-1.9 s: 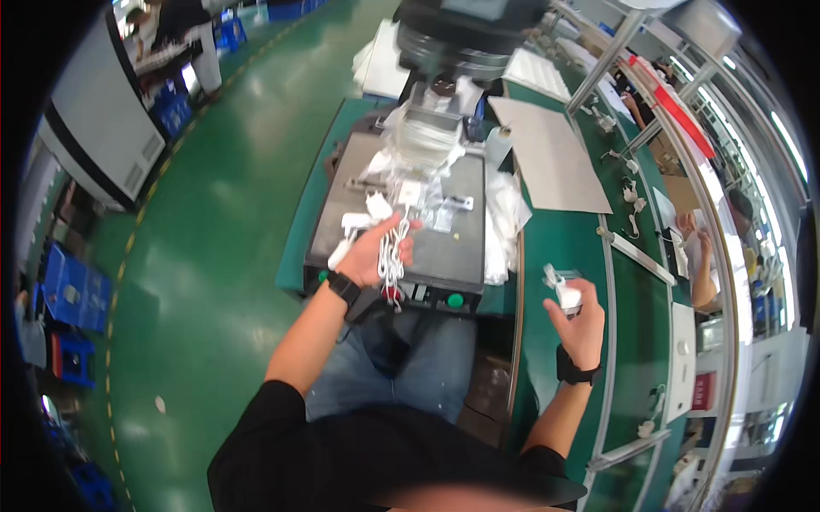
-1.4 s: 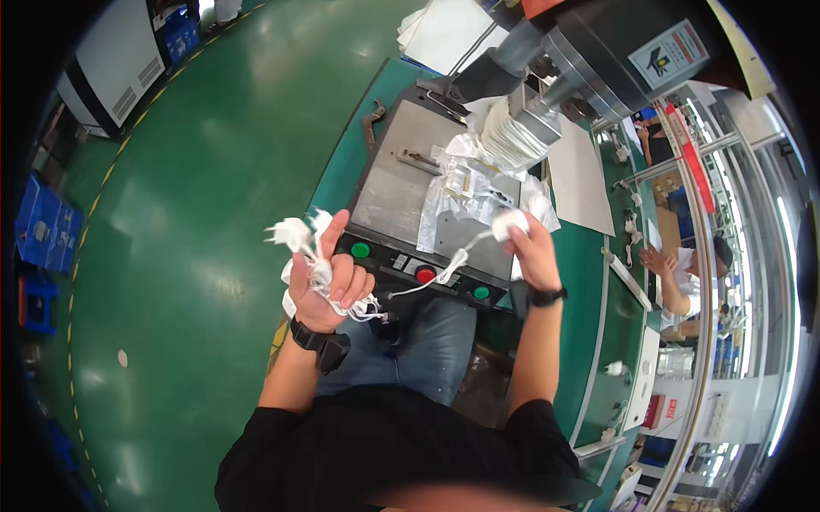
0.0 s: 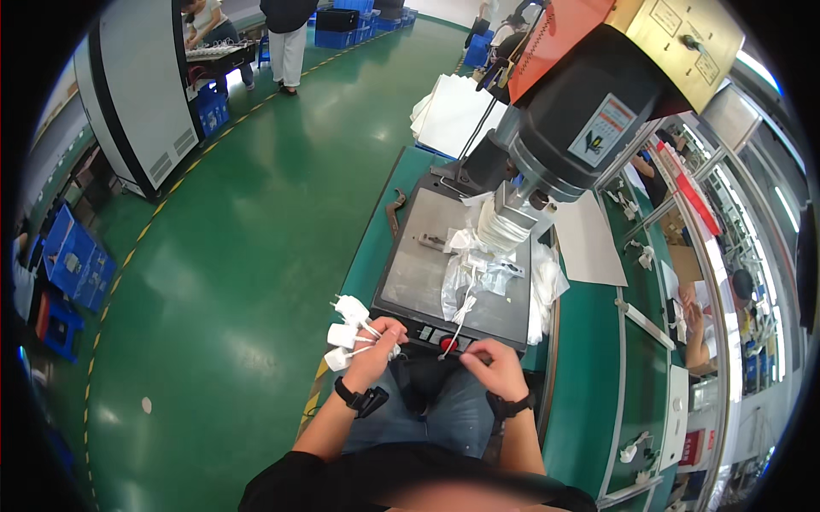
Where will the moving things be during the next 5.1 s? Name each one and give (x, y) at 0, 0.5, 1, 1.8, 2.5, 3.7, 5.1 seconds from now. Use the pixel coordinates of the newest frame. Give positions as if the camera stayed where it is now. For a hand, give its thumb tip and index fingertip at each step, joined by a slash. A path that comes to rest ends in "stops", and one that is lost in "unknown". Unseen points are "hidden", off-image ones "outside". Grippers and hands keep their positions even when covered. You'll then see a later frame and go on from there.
bunch of white chargers: (346, 334) (377, 332) (681, 497) outside stops
white charger with cable: (477, 262) (477, 262) (477, 262) (477, 260) (299, 334) (374, 341) hidden
white charger with cable: hidden hidden (628, 471) (655, 417) (478, 253) (460, 255) (393, 269)
left hand: (395, 328)/(401, 333) (425, 336)/(451, 342) (495, 331)/(494, 335) (456, 280)/(464, 282) (350, 341)/(359, 310) (387, 328)/(390, 336) (408, 304)/(431, 264)
right hand: (464, 360)/(469, 353) (439, 371)/(431, 353) outside (640, 422)/(653, 414) (479, 265)/(482, 260) (661, 451)/(664, 455) (526, 299)/(520, 302)

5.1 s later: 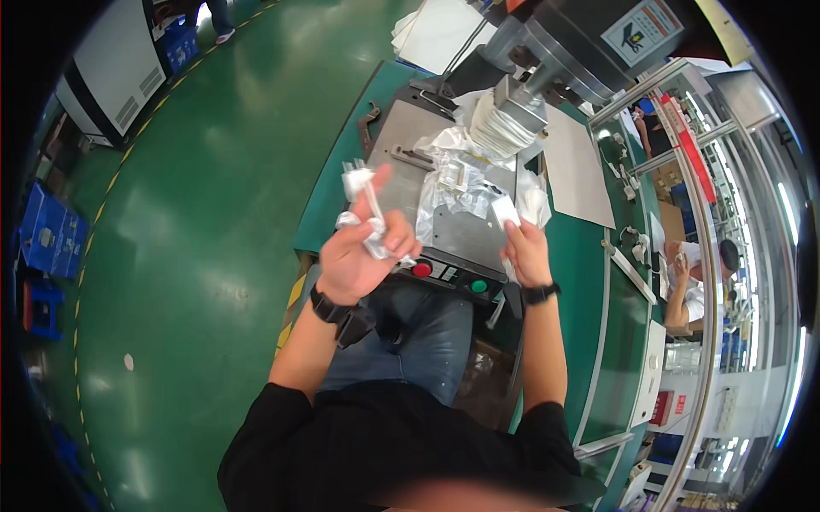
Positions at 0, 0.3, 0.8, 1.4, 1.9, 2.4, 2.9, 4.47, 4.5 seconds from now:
white charger with cable: (505, 211) (457, 166) (456, 169) (458, 178) (458, 178) (458, 178) (461, 179) hidden hidden
white charger with cable: hidden hidden (602, 413) (602, 413) (602, 413) (608, 416) (605, 315) (463, 178) (463, 178)
bunch of white chargers: (364, 218) (267, 272) (305, 258) (319, 256) (339, 256) (388, 216) (414, 208) (320, 249) (317, 248)
left hand: (374, 222)/(402, 176) (287, 253)/(310, 238) (351, 250)/(351, 257) (357, 246)/(361, 251) (349, 236)/(360, 240) (424, 195)/(428, 199) (436, 187)/(454, 191) (341, 235)/(346, 239) (335, 235)/(342, 239)
right hand: (510, 225)/(503, 228) (459, 181)/(464, 180) (454, 188)/(461, 172) (480, 279)/(476, 287) (651, 378)/(644, 382) (601, 413)/(611, 409) (602, 324)/(609, 294) (474, 276)/(475, 287) (474, 275)/(476, 287)

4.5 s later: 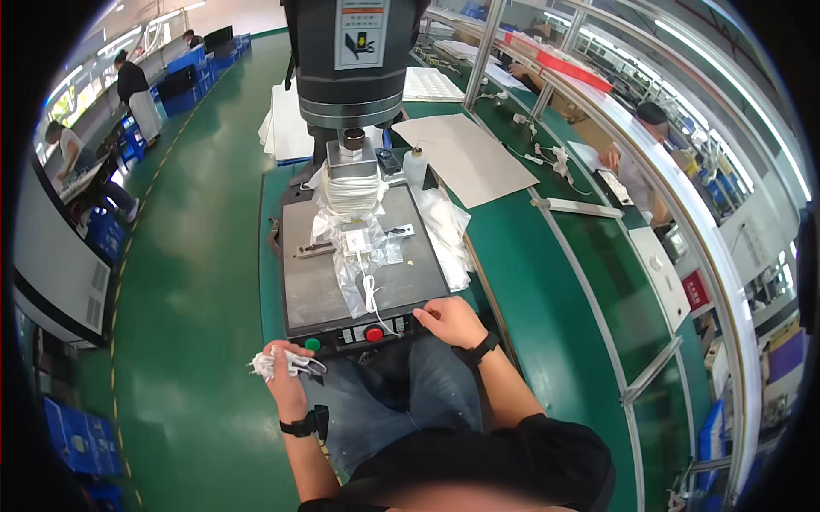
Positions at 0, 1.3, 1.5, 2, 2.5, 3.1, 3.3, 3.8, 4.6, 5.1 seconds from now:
white charger with cable: (356, 239) (356, 239) (356, 239) (356, 239) (352, 244) (226, 359) hidden hidden hidden hidden
white charger with cable: hidden (662, 311) (645, 311) (621, 310) (628, 267) (358, 238) (352, 235) (349, 246) stops
bunch of white chargers: (277, 365) (266, 378) (274, 356) (306, 301) (320, 302) (248, 382) (258, 405) (277, 370) (289, 371) (288, 377)
left hand: (284, 347)/(292, 347) (246, 390)/(249, 375) (279, 339)/(281, 341) (336, 276)/(336, 274) (348, 278)/(360, 271) (286, 394)/(272, 349) (283, 402)/(271, 377) (319, 358)/(315, 349) (322, 351)/(317, 345) (286, 389)/(288, 367)
right hand: (419, 312)/(430, 320) (573, 256)/(576, 259) (631, 268)/(631, 275) (603, 302)/(613, 308) (624, 277)/(623, 252) (365, 236)/(373, 232) (362, 233)/(371, 229) (383, 248)/(390, 245) (415, 338)/(420, 336) (372, 357)/(374, 352)

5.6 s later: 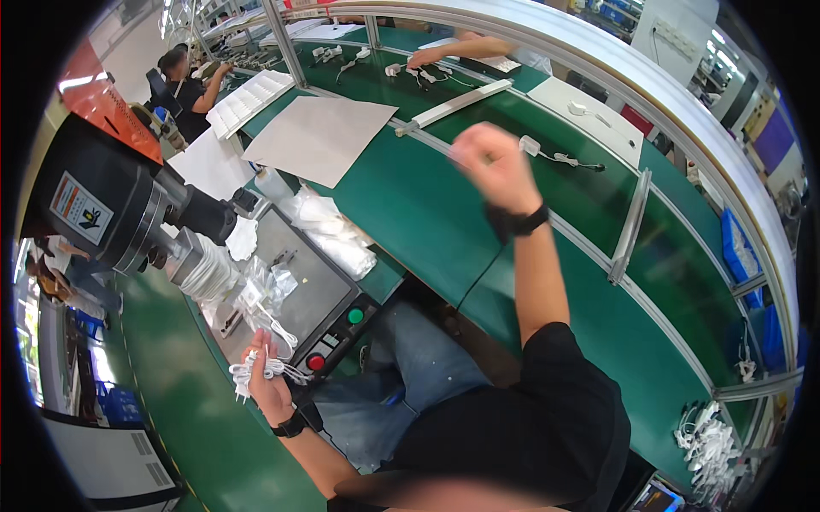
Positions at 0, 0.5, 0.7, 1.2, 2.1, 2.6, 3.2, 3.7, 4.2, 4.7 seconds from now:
white charger with cable: (249, 300) (249, 300) (249, 300) (260, 337) (245, 432) hidden hidden hidden hidden hidden
white charger with cable: (529, 146) (530, 150) (529, 138) (389, 194) (248, 289) (254, 295) stops
bunch of white chargers: (254, 372) (258, 347) (262, 339) (239, 380) (246, 460) (261, 437) (249, 467) (362, 289) (690, 297) (673, 279)
left hand: (256, 352)/(254, 345) (260, 335)/(266, 328) (264, 323)/(277, 314) (249, 374)/(247, 341) (277, 416)/(268, 413) (289, 391)/(282, 390) (250, 433)/(245, 420) (388, 395)/(393, 346) (301, 342)/(310, 331) (238, 349)/(249, 342)
right hand: (460, 157)/(463, 160) (523, 161)/(531, 163) (526, 151)/(532, 144) (413, 196)/(400, 199) (268, 298)/(262, 277) (360, 313)/(372, 320) (294, 431)/(281, 425) (501, 253)/(490, 265) (658, 229)/(663, 235) (389, 283)/(359, 256)

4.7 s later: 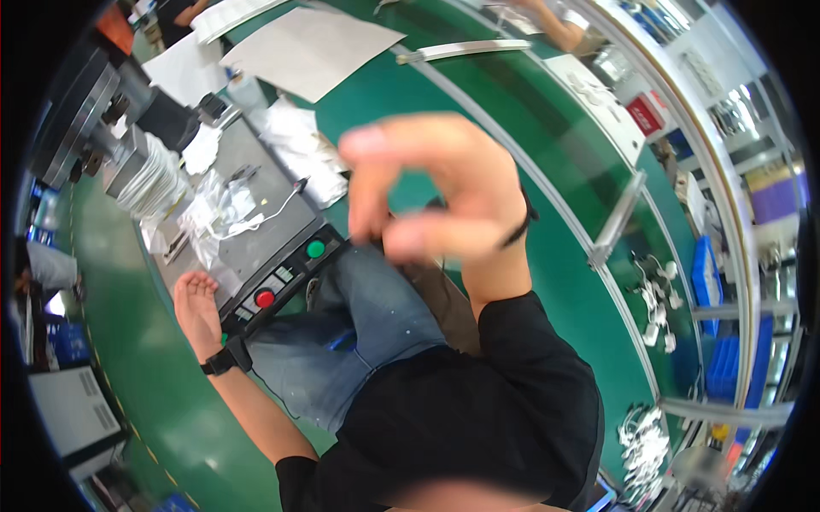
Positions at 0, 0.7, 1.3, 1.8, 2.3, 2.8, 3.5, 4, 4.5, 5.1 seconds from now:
right hand: (396, 223)/(361, 179) (585, 320)/(553, 308) (584, 344)/(550, 334) (533, 306)/(489, 300) (498, 290)/(449, 288) (473, 331)/(407, 339) (468, 384)/(388, 412) (432, 379)/(332, 424) (428, 398)/(331, 452) (429, 301)/(344, 317)

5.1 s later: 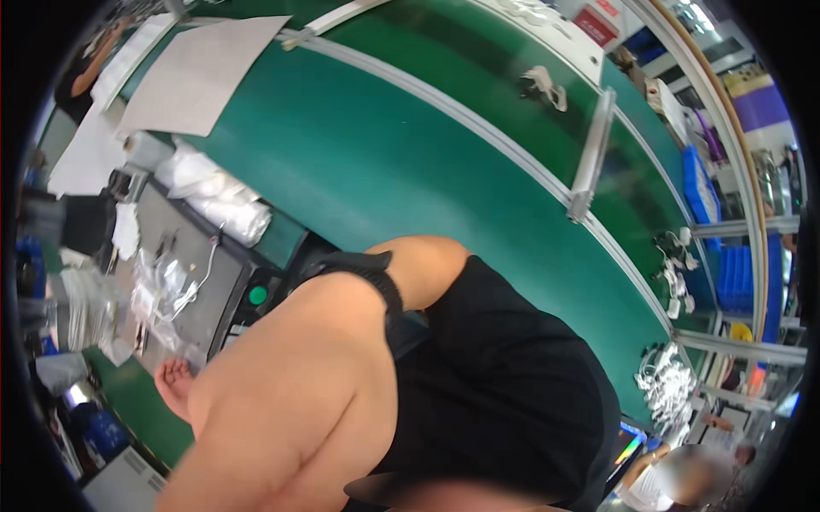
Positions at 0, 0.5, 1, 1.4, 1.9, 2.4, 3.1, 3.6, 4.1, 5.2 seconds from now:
white charger with cable: (149, 300) (149, 300) (149, 300) (149, 300) (151, 304) (171, 511) (254, 471) (238, 431) (233, 441) (198, 331)
white charger with cable: (539, 78) (539, 78) (539, 78) (529, 97) (465, 135) (134, 345) (143, 328) stops
white charger with cable: hidden (455, 51) (455, 51) (455, 51) (455, 51) (455, 51) (455, 51) (455, 51) (455, 51) (412, 37)
left hand: (159, 396)/(161, 378) (157, 391)/(162, 374) (167, 398)/(168, 384) (162, 351)/(162, 340) (162, 324)/(164, 316) outside (226, 457)/(237, 449) (225, 407)/(232, 405) (209, 407)/(223, 409) (166, 333)/(171, 318)
right hand: outside outside (538, 54)/(543, 61) (535, 77)/(543, 75) (519, 48)/(514, 28) (166, 253)/(173, 263) (165, 310)/(147, 292) (252, 300)/(262, 301) (201, 226)/(235, 198) (384, 50)/(406, 9)

